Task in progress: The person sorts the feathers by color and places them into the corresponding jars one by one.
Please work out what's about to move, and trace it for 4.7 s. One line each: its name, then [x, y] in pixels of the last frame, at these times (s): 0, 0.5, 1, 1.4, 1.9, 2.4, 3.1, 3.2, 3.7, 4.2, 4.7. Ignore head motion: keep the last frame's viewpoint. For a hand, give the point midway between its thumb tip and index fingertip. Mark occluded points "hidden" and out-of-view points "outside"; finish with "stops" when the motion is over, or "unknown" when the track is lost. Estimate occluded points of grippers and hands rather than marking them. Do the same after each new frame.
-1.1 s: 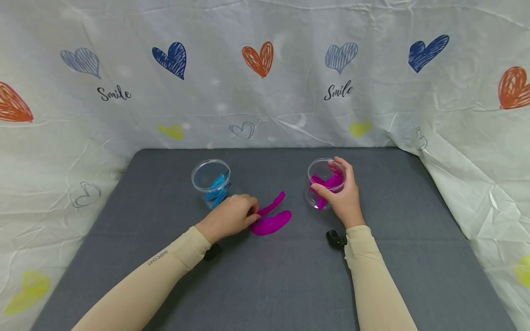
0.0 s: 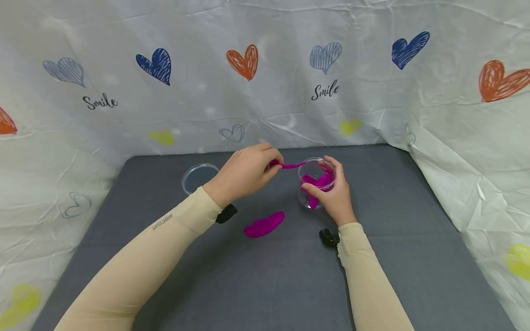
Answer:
magenta feather: [289, 166] [302, 167] [315, 174] [324, 177] hidden hidden hidden hidden hidden hidden hidden
left hand: [264, 168] [280, 167] [290, 171] [298, 175] [302, 172] [262, 186] [235, 223] [235, 226] [234, 233] [234, 229] [237, 216]

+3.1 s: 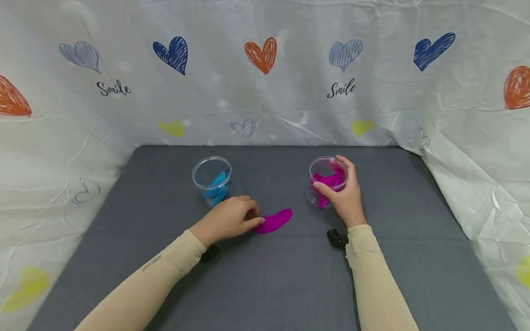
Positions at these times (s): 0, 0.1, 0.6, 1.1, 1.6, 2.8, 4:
magenta feather: [273, 222] [273, 222] [273, 222] [274, 217] [275, 213] [322, 173] [328, 178]
left hand: [245, 218] [244, 221] [242, 228] [243, 224] [247, 211] [298, 164] [310, 162]

